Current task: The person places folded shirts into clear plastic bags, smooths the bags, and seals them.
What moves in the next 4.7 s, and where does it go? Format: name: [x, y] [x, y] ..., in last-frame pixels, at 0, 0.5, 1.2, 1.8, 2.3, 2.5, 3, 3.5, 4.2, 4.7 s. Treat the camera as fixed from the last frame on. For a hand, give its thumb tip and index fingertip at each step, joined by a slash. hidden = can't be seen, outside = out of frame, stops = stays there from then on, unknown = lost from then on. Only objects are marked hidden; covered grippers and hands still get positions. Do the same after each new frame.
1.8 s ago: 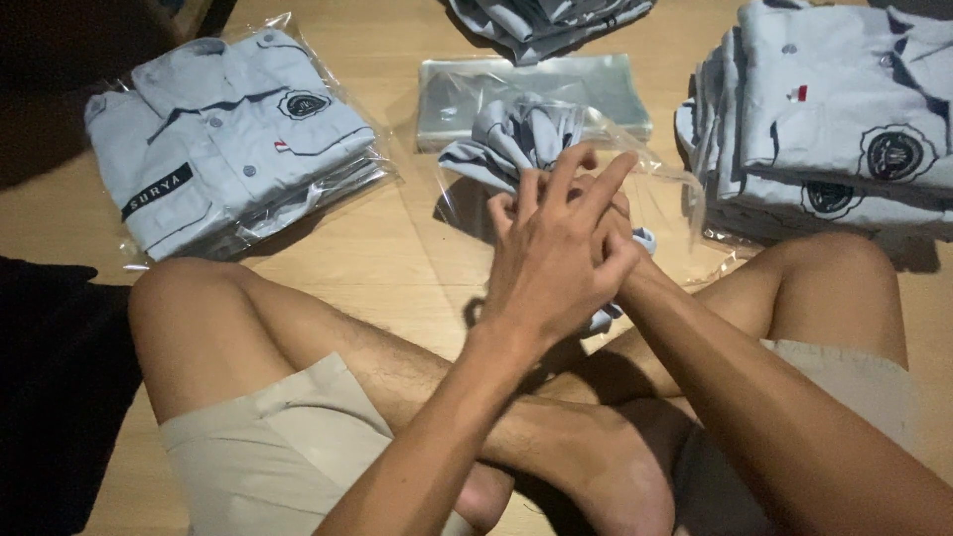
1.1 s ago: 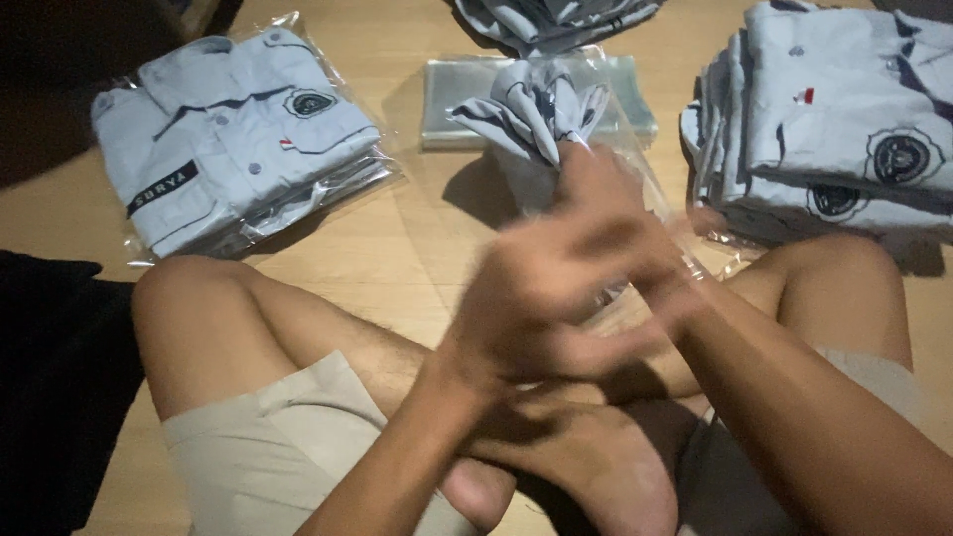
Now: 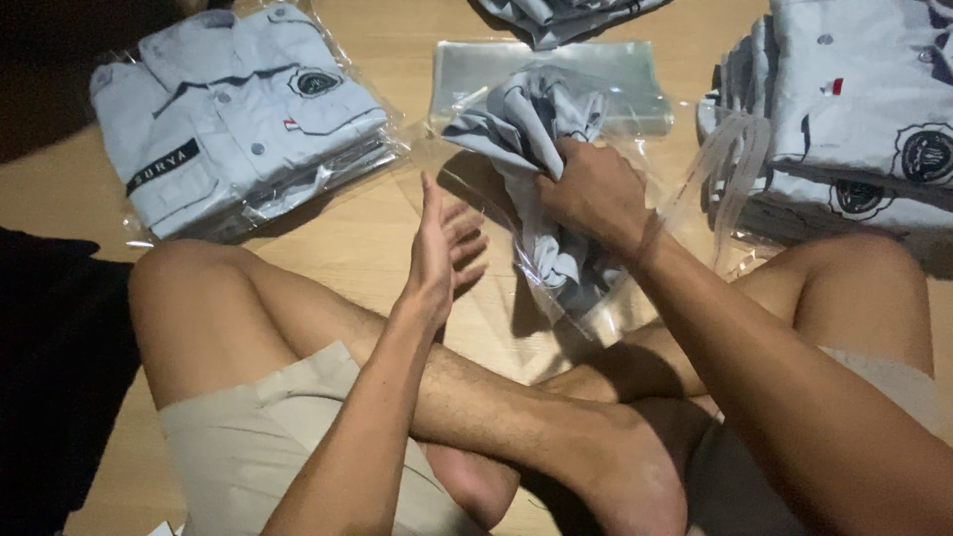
light blue shirt with BANGOR name tag: [543, 186] [549, 223] [555, 211] [550, 203] [553, 207] [547, 216] [546, 216] [547, 223] [544, 214] [544, 213]
clear plastic bag: [558, 201] [556, 238] [556, 227] [552, 219] [554, 221] [551, 228] stops
left hand: [424, 176]/[463, 204] [429, 216]/[428, 199] [422, 217]/[418, 197] [435, 218]/[415, 195] [440, 210]/[403, 198] [451, 204]/[408, 181] [450, 217]/[409, 186] [447, 226]/[401, 192] [454, 230]/[406, 189] [456, 219]/[409, 185]
right hand: [538, 173]/[555, 156] [600, 198]/[607, 136] [452, 186]/[454, 145] [438, 188]/[418, 163] [447, 168]/[465, 143] [530, 148]/[548, 114] [556, 154]/[577, 95] [554, 169]/[569, 154] [558, 148]/[585, 119] [534, 169]/[565, 128]

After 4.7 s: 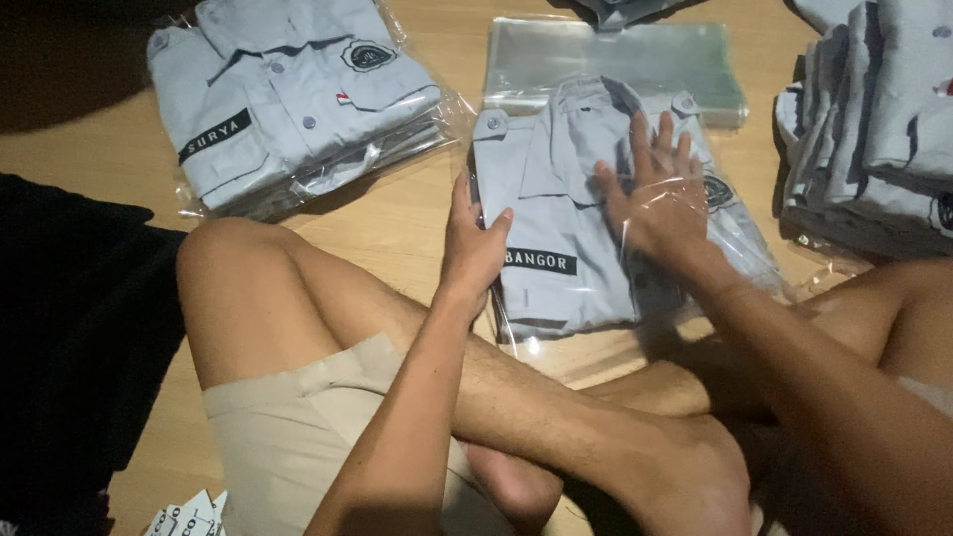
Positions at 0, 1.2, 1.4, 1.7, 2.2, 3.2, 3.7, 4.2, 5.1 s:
light blue shirt with BANGOR name tag: [608, 208] [600, 175] [600, 171] [596, 177] [594, 190] [598, 160] [601, 131] stops
clear plastic bag: [610, 223] [604, 194] [603, 189] [598, 192] [595, 209] [596, 179] [598, 152] stops
left hand: [513, 209]/[465, 169] [522, 183]/[480, 145] [516, 181]/[470, 136] [521, 193]/[471, 162] [516, 284]/[487, 272] [493, 268]/[483, 243] [494, 228]/[465, 204] [489, 228]/[487, 226] [594, 244]/[598, 181]
right hand: [601, 160]/[637, 116] [588, 233]/[636, 173] [597, 223]/[637, 165] [631, 337]/[637, 263] [717, 258]/[715, 272] [707, 277]/[690, 291] [692, 259]/[682, 257] [700, 249]/[688, 265] [724, 237]/[731, 250]

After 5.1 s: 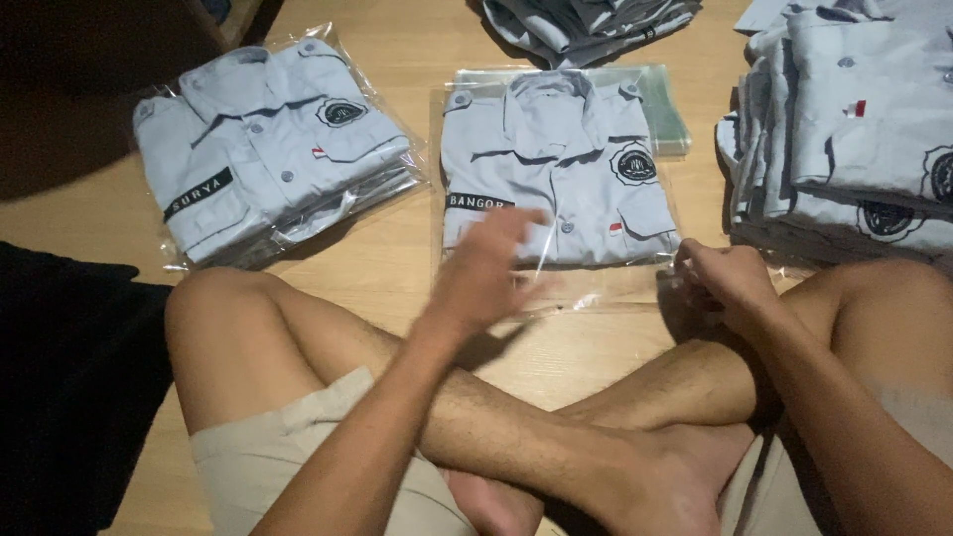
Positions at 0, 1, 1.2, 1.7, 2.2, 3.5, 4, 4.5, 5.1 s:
clear plastic bag: [555, 191] [556, 194] [564, 196] [570, 197] [567, 197] [569, 203] stops
left hand: [551, 272]/[548, 215] [652, 245]/[670, 222] [608, 225]/[589, 206] [487, 232]/[473, 236] [492, 236]/[482, 237] [486, 243]/[478, 243] [488, 250]/[481, 243] [492, 245]/[490, 250] [503, 244]/[482, 232]
right hand: [678, 256]/[688, 268] [653, 206]/[679, 183] [668, 185]/[684, 185] [671, 183]/[683, 177] [657, 207]/[681, 189] [638, 206]/[668, 176] [601, 220]/[648, 199] [483, 256]/[477, 225] [646, 199]/[638, 214]

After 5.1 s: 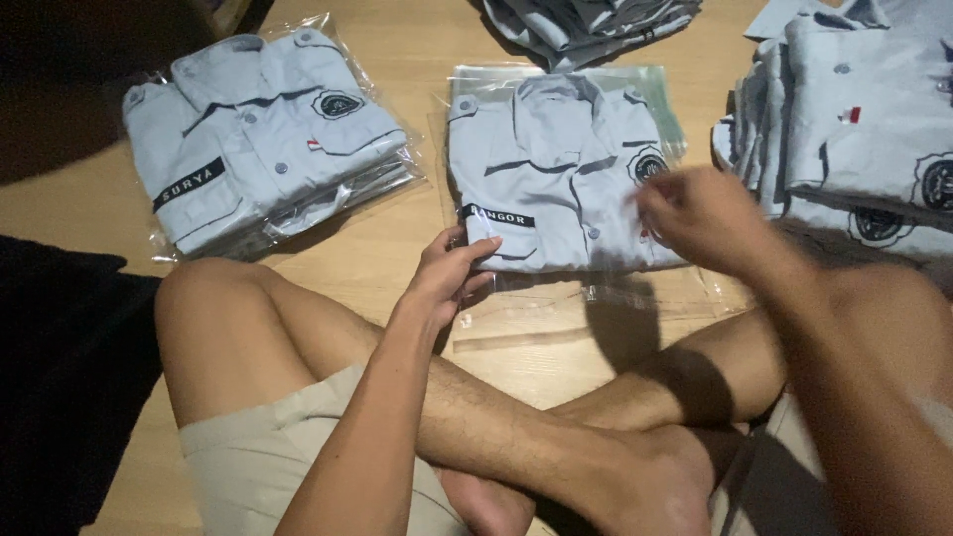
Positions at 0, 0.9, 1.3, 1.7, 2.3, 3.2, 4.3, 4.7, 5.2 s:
light blue shirt with BANGOR name tag: [566, 176] [524, 192] [547, 219] [547, 217] [547, 210] [545, 211] [557, 212] stops
clear plastic bag: [570, 201] [523, 211] [547, 237] [547, 235] [546, 228] [545, 230] [555, 229] stops
left hand: [500, 240]/[479, 228] [525, 219]/[534, 204] [484, 256]/[457, 221] [528, 192]/[515, 158] [532, 185]/[516, 153] [542, 162]/[538, 126] [546, 236]/[526, 193] [456, 199]/[434, 150] [465, 282]/[443, 272]
right hand: [644, 197]/[636, 211] [653, 237]/[666, 241] [673, 299]/[687, 272] [534, 200]/[554, 164] [535, 192]/[554, 160] [548, 157]/[565, 117] [553, 241]/[574, 206] [575, 247]/[590, 217] [506, 311]/[502, 298]

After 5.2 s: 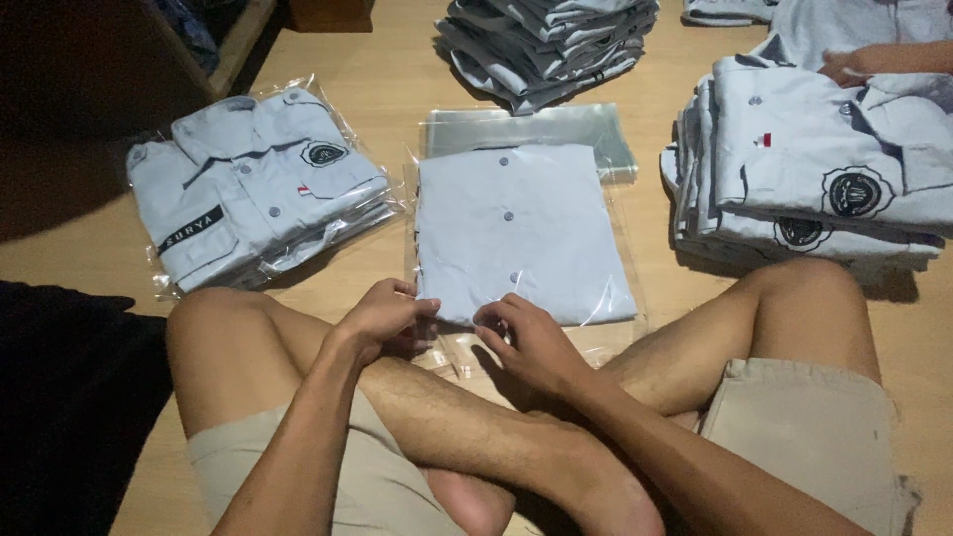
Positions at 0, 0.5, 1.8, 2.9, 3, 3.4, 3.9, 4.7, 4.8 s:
light blue shirt with BANGOR name tag: [518, 235] [518, 238] [522, 241] [517, 195] [516, 191] [515, 191] [507, 193] stops
clear plastic bag: [521, 250] [522, 253] [526, 255] [519, 214] stops
left hand: [443, 307]/[424, 299] [438, 302]/[416, 285] [428, 322]/[400, 262] [442, 278]/[409, 246] [452, 268]/[412, 240] [428, 298]/[425, 290] [432, 302]/[430, 291] [430, 311]/[436, 298] [436, 311]/[439, 299]
right hand: [478, 330]/[476, 319] [430, 338]/[431, 322] [414, 357]/[410, 350] [580, 276]/[587, 268] [574, 284]/[575, 280] [461, 302]/[453, 293] [428, 312]/[422, 312] [430, 321]/[438, 316] [436, 319]/[441, 316]

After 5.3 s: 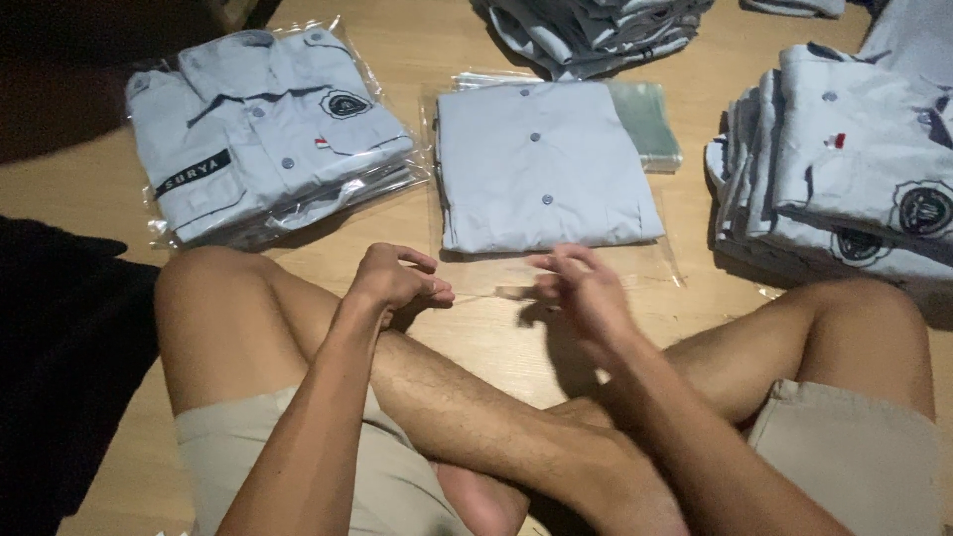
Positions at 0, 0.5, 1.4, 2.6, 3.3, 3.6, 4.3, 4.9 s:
thin adhesive backing strip: [503, 289] [553, 274] [728, 264] [720, 286] hidden hidden hidden hidden
left hand: [451, 296]/[449, 275] [457, 294]/[437, 259] [440, 304]/[420, 259] [467, 304]/[456, 275] [452, 259]/[460, 253] [448, 253]/[456, 248] [433, 289]/[448, 281] [422, 289]/[432, 284]
right hand: [549, 253]/[548, 251] [647, 242]/[632, 236] [790, 246]/[783, 262] [809, 268]/[800, 253] [579, 316]/[601, 275] [605, 294]/[612, 285] [668, 279]/[663, 272] [680, 282]/[678, 274]

